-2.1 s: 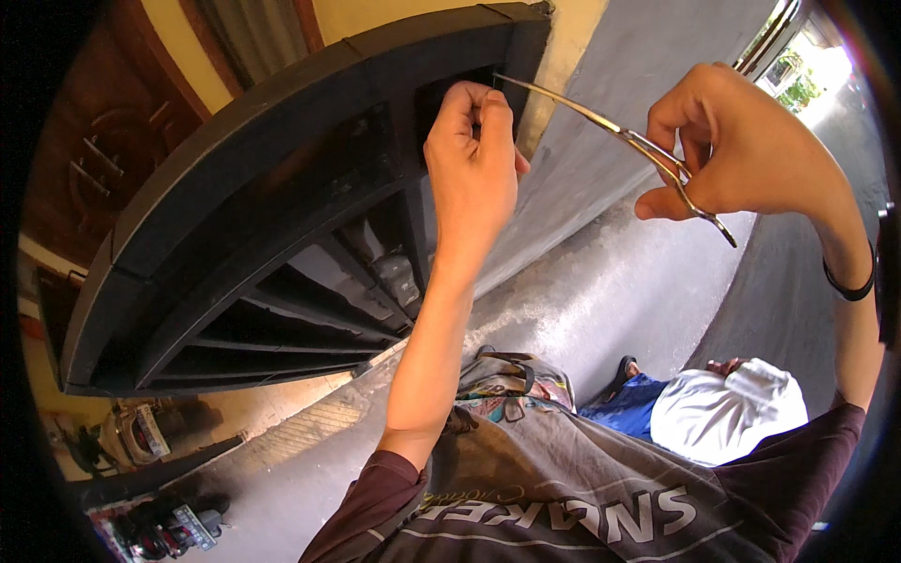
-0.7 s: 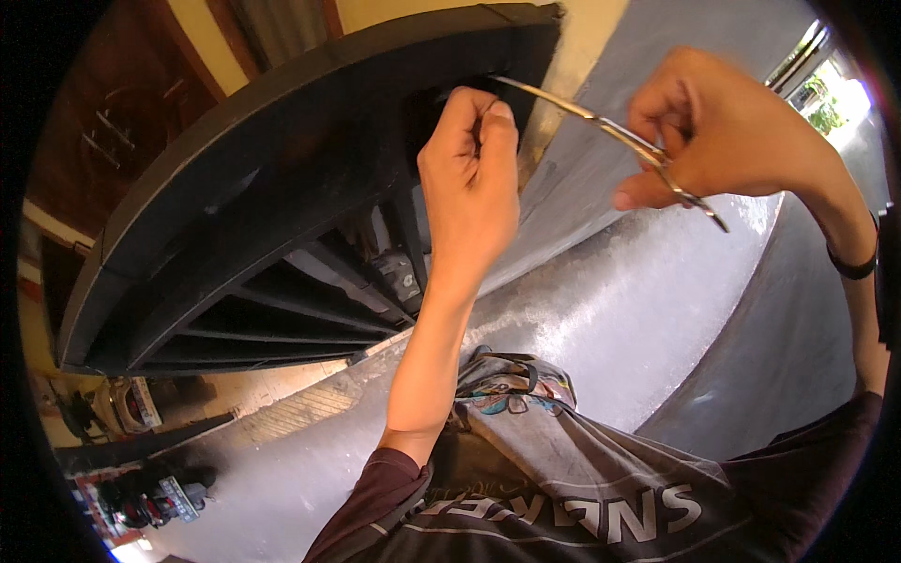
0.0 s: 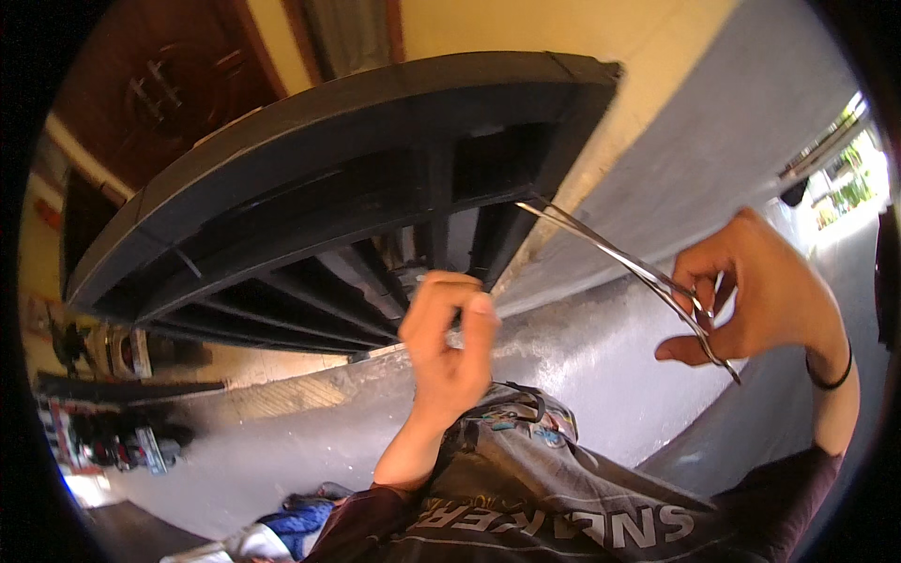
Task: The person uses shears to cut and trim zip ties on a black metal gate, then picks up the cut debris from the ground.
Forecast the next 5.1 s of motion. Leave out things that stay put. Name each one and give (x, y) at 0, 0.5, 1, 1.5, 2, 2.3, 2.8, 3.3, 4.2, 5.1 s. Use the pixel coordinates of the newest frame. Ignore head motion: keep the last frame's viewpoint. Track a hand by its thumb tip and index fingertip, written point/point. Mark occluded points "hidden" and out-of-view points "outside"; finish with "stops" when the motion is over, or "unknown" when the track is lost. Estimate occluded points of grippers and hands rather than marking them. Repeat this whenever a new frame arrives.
silver metal shears: (629, 263) (577, 200) (548, 194) (538, 187) (536, 192) (510, 193) (614, 327) (389, 263) (267, 245) (316, 332)
bunch of black zip tie offcuts: hidden (379, 170) (397, 198) (396, 205) (394, 205) (387, 207) (304, 313) (223, 265) (227, 264) (245, 338)
left hand: (483, 298)/(481, 303) (399, 184)/(404, 169) (408, 207)/(427, 204) (406, 214)/(424, 208) (407, 218)/(423, 215) (396, 220)/(415, 215) (298, 326)/(308, 324) (210, 270)/(227, 259) (225, 276)/(245, 274) (241, 344)/(257, 355)
right hand: (677, 360)/(707, 323) (630, 298)/(673, 259) (595, 278)/(627, 249) (592, 280)/(627, 242) (596, 276)/(621, 244) (554, 275)/(593, 251) (636, 409)/(666, 364) (441, 354)/(477, 308) (324, 321)/(312, 283) (360, 406)/(368, 367)

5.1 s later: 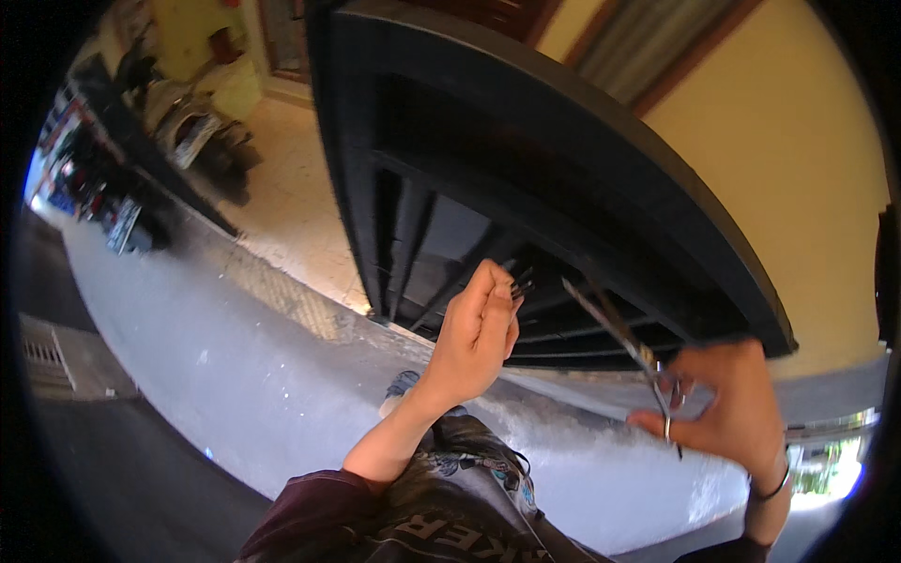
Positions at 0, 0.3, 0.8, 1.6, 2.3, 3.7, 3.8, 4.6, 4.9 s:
silver metal shears: (636, 352) (585, 365) (616, 293) (592, 313) (566, 249) (486, 176) (487, 177) (527, 261) (593, 180)
bunch of black zip tie offcuts: (521, 284) (387, 240) (398, 156) (367, 293) hidden hidden hidden hidden hidden
left hand: (511, 285)/(515, 307) (364, 237)/(380, 257) (375, 161)/(386, 168) (366, 241)/(375, 264) (412, 122)/(391, 118) (384, 115)/(372, 156) (385, 115)/(372, 157) (377, 110)/(366, 152) (376, 108)/(391, 148)
right hand: (645, 426)/(681, 404) (579, 435)/(619, 406) (581, 383)/(638, 353) (554, 391)/(607, 362) (554, 366)/(602, 335) (489, 268)/(504, 241) (493, 270)/(507, 243) (521, 335)/(548, 301) (631, 259)/(665, 243)

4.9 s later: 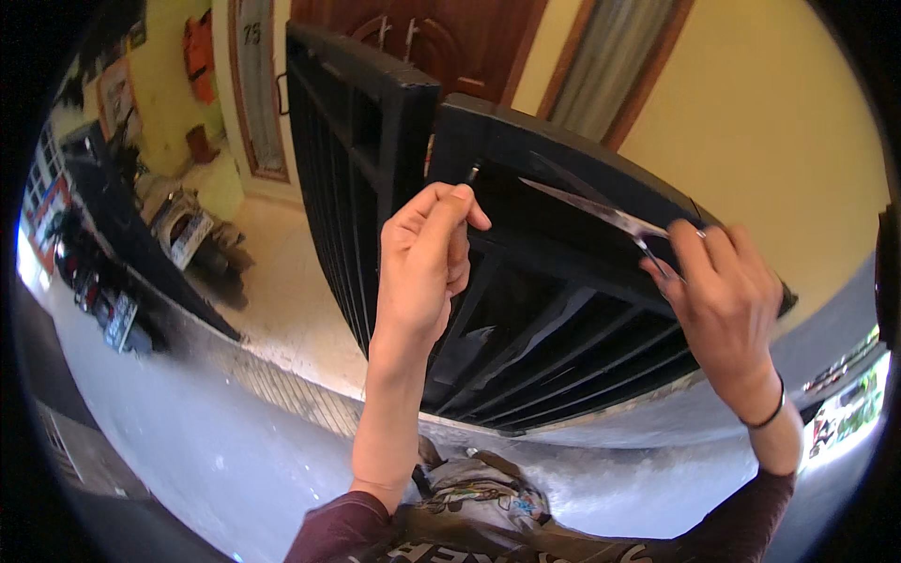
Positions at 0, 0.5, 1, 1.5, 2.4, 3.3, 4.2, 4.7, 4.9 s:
silver metal shears: (624, 222) (557, 200) (546, 190) (508, 171) (544, 338) (566, 387) (527, 263) (523, 262) (528, 270)
bunch of black zip tie offcuts: hidden hidden hidden hidden (393, 393) (443, 333) hidden hidden hidden
left hand: (461, 191)/(478, 225) (468, 180)/(485, 207) (461, 179)/(473, 212) (460, 171)/(465, 206) (382, 374)/(375, 394) (426, 317)/(457, 329) (444, 264)/(431, 312) (436, 265)/(422, 311) (433, 260)/(421, 304)
right hand: (661, 269)/(684, 247) (604, 237)/(621, 240) (599, 204)/(611, 225) (569, 194)/(583, 212) (537, 386)/(566, 380) (539, 429)/(566, 417) (596, 269)/(600, 280) (601, 248)/(607, 270) (598, 247)/(604, 264)

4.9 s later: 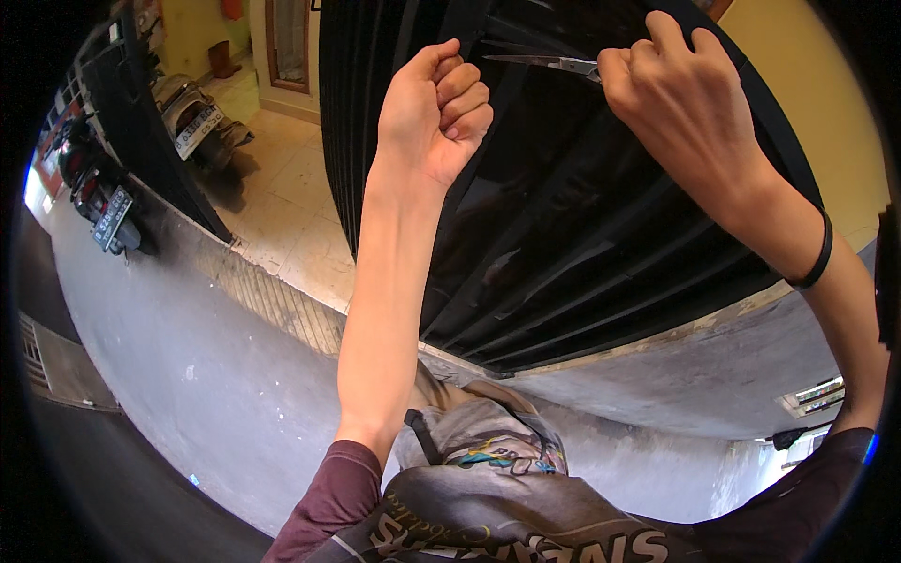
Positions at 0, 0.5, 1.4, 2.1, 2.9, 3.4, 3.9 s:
silver metal shears: (563, 63) (539, 48) (488, 157) (483, 38) (430, 61) outside (482, 484)
bunch of black zip tie offcuts: hidden hidden (249, 187) (167, 265) (222, 231) (290, 471) hidden
left hand: (453, 46)/(430, 86) (457, 34)/(435, 68) (232, 198)/(224, 246) (160, 268)/(150, 290) (221, 239)/(200, 264) (319, 460)/(326, 470) (290, 413)/(285, 441)
right hand: (644, 48)/(651, 63) (604, 69)/(629, 75) (586, 138)/(603, 143) (498, 82)/(515, 73) (535, 163)/(572, 175) outside (435, 497)/(483, 490)

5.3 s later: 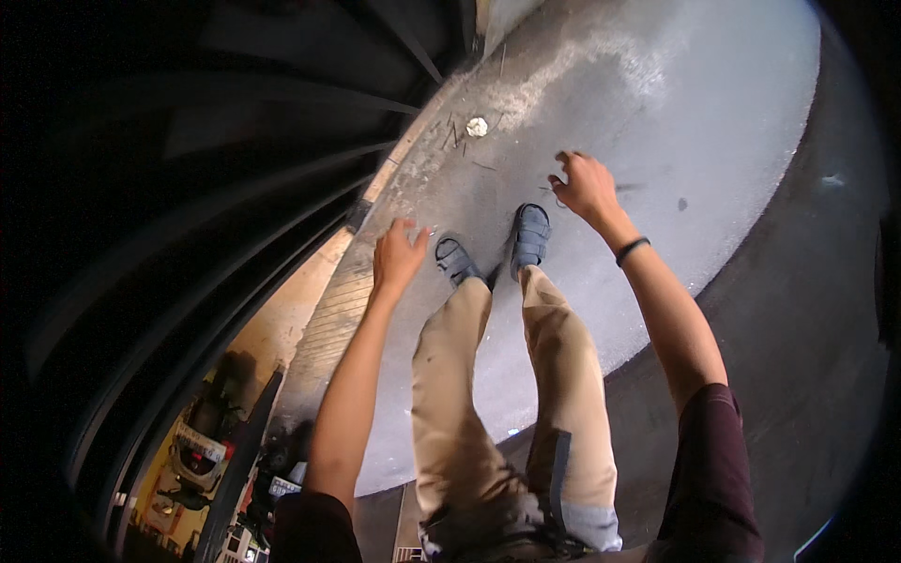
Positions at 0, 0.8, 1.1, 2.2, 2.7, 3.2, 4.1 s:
silver metal shears: (598, 189) (482, 121) (481, 112) (498, 120) (494, 121) (479, 181) (531, 155)
crumpled white paper wad: (477, 127) (477, 127) (477, 127) (477, 127) (472, 126) (465, 192) (460, 222)
short black zip tie piece: hidden (427, 237) (427, 237) (427, 237) (429, 235) (423, 207) hidden
left hand: (426, 232)/(411, 227) (427, 187)/(427, 187) (424, 192)/(423, 191) (425, 250)/(426, 241) (424, 248)/(425, 243) (427, 192)/(432, 202) (430, 194)/(437, 199)
right hand: (554, 177)/(558, 159) (467, 141)/(444, 134) (467, 141)/(441, 122) (473, 138)/(469, 136) (469, 139)/(466, 136) (445, 173)/(449, 172) (497, 153)/(492, 147)

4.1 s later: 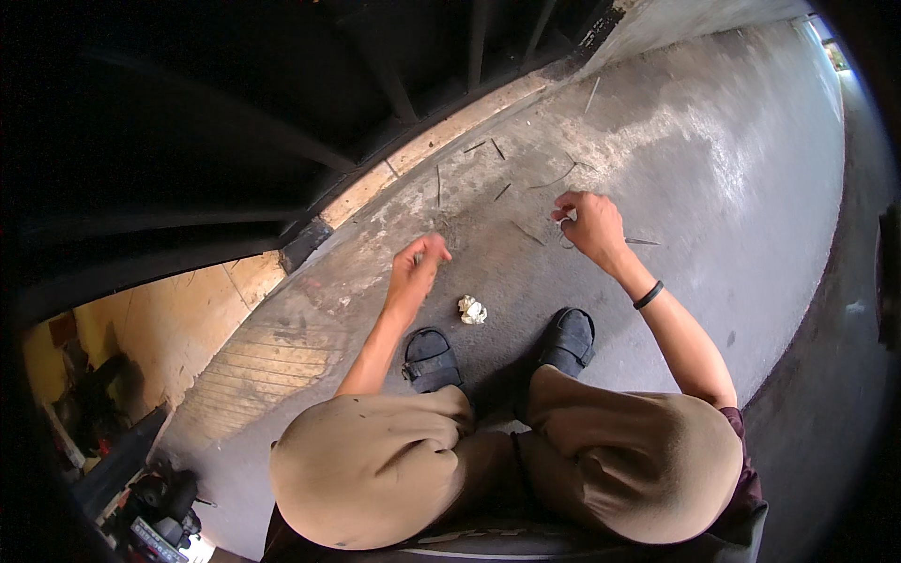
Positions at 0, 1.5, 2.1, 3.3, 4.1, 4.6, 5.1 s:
silver metal shears: (608, 236) (581, 248) (574, 202) (574, 197) (557, 222) (509, 259) (513, 195)
crumpled white paper wad: (472, 310) (439, 260) hidden hidden (462, 222) (427, 256) (407, 276)
long black zip tie piece: (438, 184) (438, 184) (446, 193) (454, 175) (439, 178) stops
short black zip tie piece: (498, 148) (498, 148) (498, 148) (522, 153) hidden hidden hidden
left hand: (438, 245)/(445, 259) (440, 222)/(442, 243) (442, 200)/(430, 199) (453, 185)/(445, 182) (447, 185)/(472, 193) (409, 225)/(432, 229) (392, 235)/(415, 233)
right hand: (558, 219)/(554, 208) (541, 247)/(535, 234) (524, 175)/(526, 169) (538, 169)/(541, 159) (524, 232)/(524, 218) (470, 244)/(459, 233) (474, 186)/(472, 177)

